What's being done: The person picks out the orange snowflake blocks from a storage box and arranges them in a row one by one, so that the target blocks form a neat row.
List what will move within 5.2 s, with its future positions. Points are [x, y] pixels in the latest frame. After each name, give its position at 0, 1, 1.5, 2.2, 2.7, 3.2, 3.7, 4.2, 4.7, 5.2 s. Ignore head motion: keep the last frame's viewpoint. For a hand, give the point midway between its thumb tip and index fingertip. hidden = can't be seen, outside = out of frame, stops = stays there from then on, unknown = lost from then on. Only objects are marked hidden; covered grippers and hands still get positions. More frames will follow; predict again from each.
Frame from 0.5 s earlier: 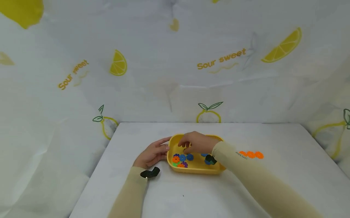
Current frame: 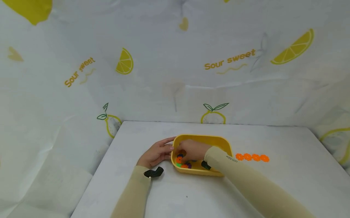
orange snowflake block: [179, 160] [178, 159] [184, 152] [224, 143] [256, 148] [278, 151] [277, 156] stops
right hand: [181, 160] [180, 161] [187, 155] [229, 147] [260, 150] [282, 153] [282, 158] [280, 159] stops

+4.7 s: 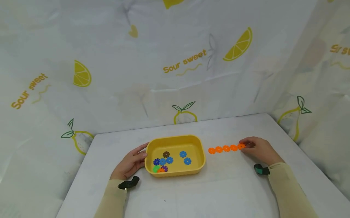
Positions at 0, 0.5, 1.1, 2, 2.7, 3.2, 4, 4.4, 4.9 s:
orange snowflake block: [161, 170] [161, 170] [161, 170] [161, 170] [161, 169] [158, 166] [188, 140] [225, 138] [247, 142]
right hand: [245, 148] [245, 148] [232, 140] [161, 169] [162, 172] [160, 168] [191, 142] [228, 139] [250, 144]

